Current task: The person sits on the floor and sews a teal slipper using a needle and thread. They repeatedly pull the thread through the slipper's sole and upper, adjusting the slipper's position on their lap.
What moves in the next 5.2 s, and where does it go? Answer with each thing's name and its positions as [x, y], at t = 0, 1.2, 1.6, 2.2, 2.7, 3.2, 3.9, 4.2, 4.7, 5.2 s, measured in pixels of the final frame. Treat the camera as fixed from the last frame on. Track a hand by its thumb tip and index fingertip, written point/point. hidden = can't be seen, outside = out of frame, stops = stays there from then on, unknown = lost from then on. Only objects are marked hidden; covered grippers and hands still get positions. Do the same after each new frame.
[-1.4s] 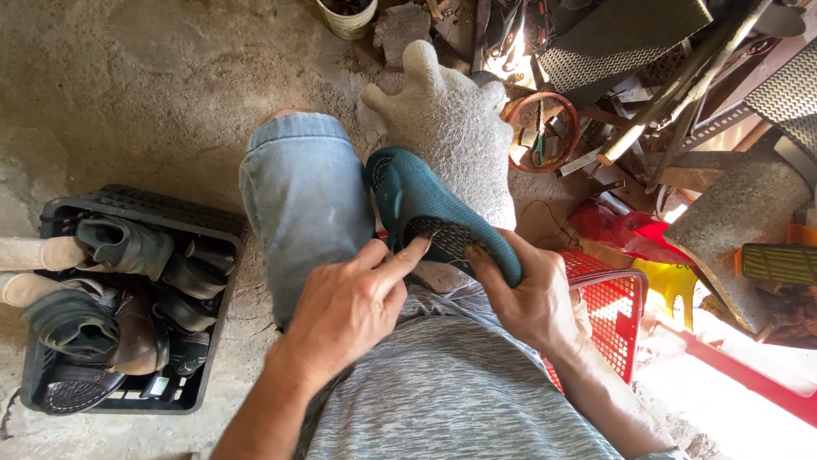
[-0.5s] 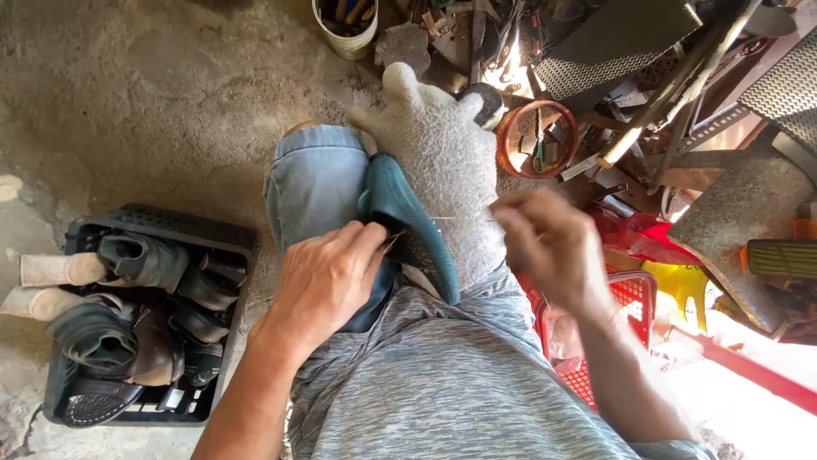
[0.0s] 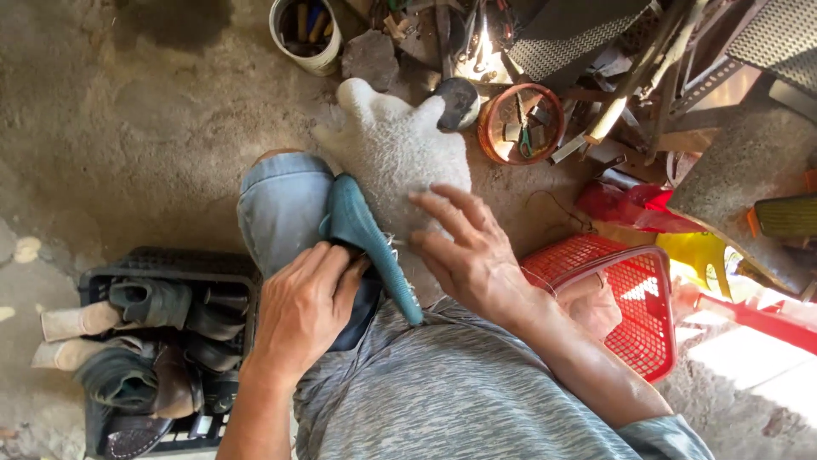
teal slipper: [370, 245] [381, 245] [378, 248] [387, 244] [387, 246] [388, 244] [395, 238] [401, 230] [413, 216] [414, 216]
sewing awl needle: hidden [304, 315] [311, 310] [365, 280] [373, 283] [376, 286] [380, 277] [381, 273] [396, 258] [399, 254]
white sewing thread: [393, 249] [345, 279] [352, 263] [386, 262] [429, 234] [432, 241] [400, 258] [401, 254] [414, 253] [416, 249]
left hand: [355, 261]/[346, 279] [343, 317]/[292, 336] [335, 299]/[336, 319] [371, 266]/[370, 266] [385, 280]/[387, 275] [387, 283]/[388, 281] [389, 273]/[394, 276] [383, 280]/[386, 266] [386, 292]/[398, 261] [385, 290]/[401, 261]
right hand: [412, 243]/[408, 236] [420, 255]/[405, 251] [490, 284]/[472, 297] [442, 308]/[420, 249] [481, 216]/[485, 201] [455, 240]/[461, 248] [455, 301]/[446, 273] [478, 236]/[465, 263] [494, 219]/[484, 247] [498, 222]/[484, 246]

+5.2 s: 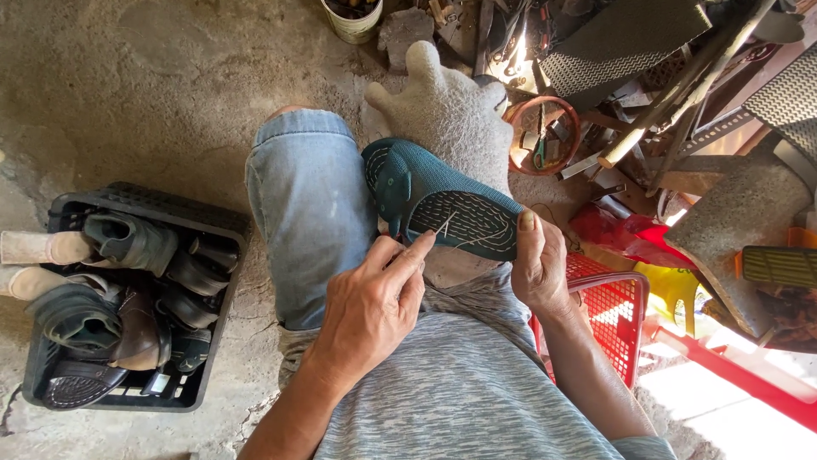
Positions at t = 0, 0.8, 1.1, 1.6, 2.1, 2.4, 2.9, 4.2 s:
teal slipper: [440, 201] [436, 205] [425, 199] [409, 221] [415, 220] [420, 221] [417, 221] [421, 231]
sewing awl needle: [437, 233] hidden hidden [398, 235] hidden hidden hidden [358, 282]
white sewing thread: [456, 230] hidden hidden [475, 221] [458, 236] [450, 228] [482, 245] [416, 243]
left hand: [416, 266]/[436, 240] [402, 249]/[441, 234] [413, 245]/[446, 228] [377, 246]/[388, 247] [407, 241]/[392, 258] [412, 239]/[394, 260] [410, 239]/[392, 261] [380, 283]/[361, 304]
right hand: [527, 221]/[504, 242] [460, 258]/[473, 262] [450, 254]/[467, 260] [519, 220]/[522, 216] [479, 266]/[470, 261] [461, 229]/[452, 216] [523, 230]/[517, 248] [525, 279]/[507, 276]

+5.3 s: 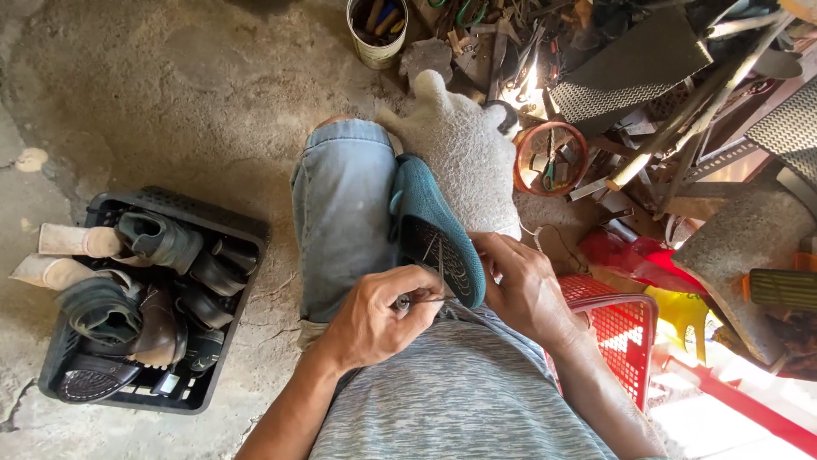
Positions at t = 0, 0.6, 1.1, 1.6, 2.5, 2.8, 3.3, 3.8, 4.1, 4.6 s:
teal slipper: [438, 227] [434, 227] [441, 225] [444, 225] [447, 220] [452, 214] [454, 210] [454, 210] [455, 208] [444, 209]
sewing awl needle: [424, 300] [414, 252] [422, 252] [424, 255] [438, 250] [442, 245] [455, 239] [460, 236] [460, 234] hidden
white sewing thread: [438, 256] [423, 251] [427, 244] [505, 233] [448, 248] [454, 243] [464, 248] [465, 247] [458, 243] hidden
left hand: [438, 299]/[444, 299] [417, 261]/[405, 287] [434, 254]/[429, 256] [436, 255]/[438, 255] [438, 250]/[445, 251] [443, 247]/[450, 239] [434, 278]/[453, 247] [438, 273]/[464, 245] [435, 270]/[462, 241] [427, 254]/[458, 240]
right hand: [471, 259]/[467, 240] [469, 249]/[469, 251] [472, 250]/[472, 251] [548, 232]/[550, 238] [479, 308]/[483, 272] [490, 281]/[497, 275] [502, 247]/[500, 259] [501, 248]/[502, 263] [489, 254]/[500, 265] [469, 267]/[477, 247]

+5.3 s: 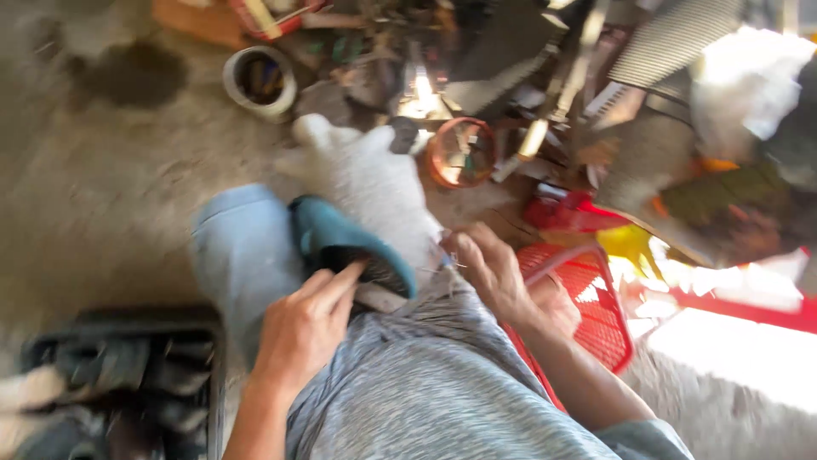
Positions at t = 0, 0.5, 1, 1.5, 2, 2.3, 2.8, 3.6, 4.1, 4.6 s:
white sewing thread: hidden [459, 254] [459, 254] [459, 254] [459, 254] [459, 254] [459, 254] [461, 256] [362, 297] [362, 267]
black smartphone: [721, 194] [728, 188] [714, 193] [707, 196] [707, 196] [710, 197] [740, 179] stops
left hand: [351, 291]/[364, 265] [352, 290]/[362, 262] [354, 280]/[367, 252] [356, 280]/[368, 254] [357, 279]/[368, 254] [359, 279]/[368, 254] [342, 292]/[346, 274] [341, 289]/[343, 272] [341, 285]/[343, 272] [341, 290]/[348, 278]
right hand: [460, 238]/[444, 246] [694, 205]/[732, 225] [692, 191]/[720, 209] [691, 181]/[740, 200] [691, 182]/[739, 201] [682, 193]/[735, 218] [400, 249]/[389, 221] [417, 265]/[408, 267] [395, 255]/[378, 244] [387, 261]/[378, 251]

